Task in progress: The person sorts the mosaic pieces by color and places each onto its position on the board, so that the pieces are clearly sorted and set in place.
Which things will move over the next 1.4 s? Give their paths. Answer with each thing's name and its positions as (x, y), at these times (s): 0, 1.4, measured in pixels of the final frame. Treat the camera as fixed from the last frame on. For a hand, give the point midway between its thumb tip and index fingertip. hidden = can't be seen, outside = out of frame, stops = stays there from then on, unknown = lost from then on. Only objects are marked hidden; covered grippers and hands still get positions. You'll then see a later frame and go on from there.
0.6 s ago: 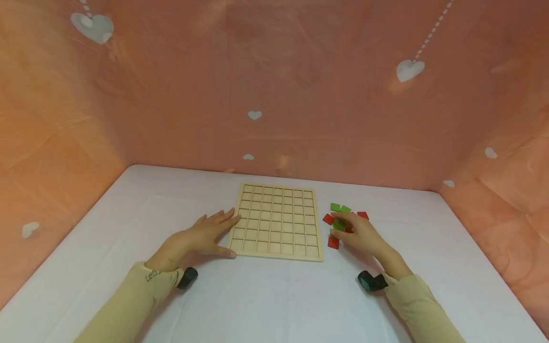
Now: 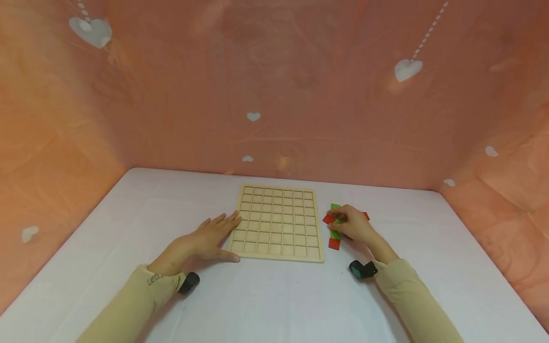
red square tile: (329, 219) (298, 210)
right hand: (325, 220) (295, 210)

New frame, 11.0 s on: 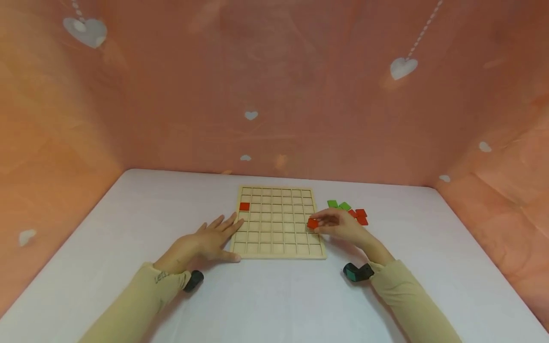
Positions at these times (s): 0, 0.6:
red square tile: (313, 223) (295, 216)
right hand: (310, 225) (292, 217)

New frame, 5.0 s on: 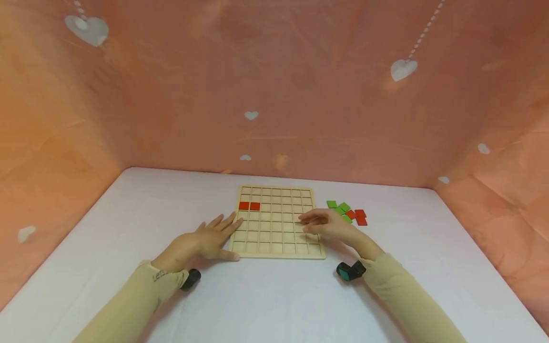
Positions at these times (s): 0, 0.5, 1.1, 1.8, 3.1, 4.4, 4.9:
red square tile: (347, 230) (347, 230) (347, 230) (347, 230) (344, 229) (325, 221) (315, 220)
right hand: (298, 224) (316, 224) (331, 224) (340, 226) (340, 230) (321, 222) (311, 221)

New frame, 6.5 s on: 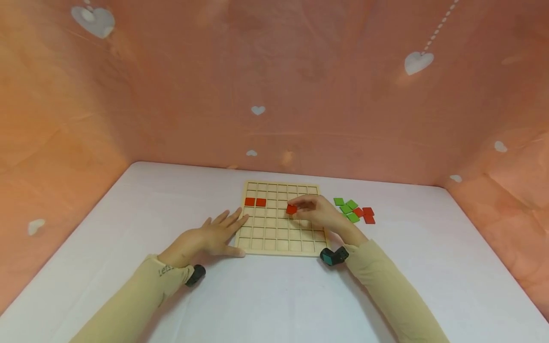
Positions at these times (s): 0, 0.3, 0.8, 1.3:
red square tile: (292, 210) (285, 208) (280, 203) hidden
right hand: (288, 209) (282, 207) (275, 203) unknown

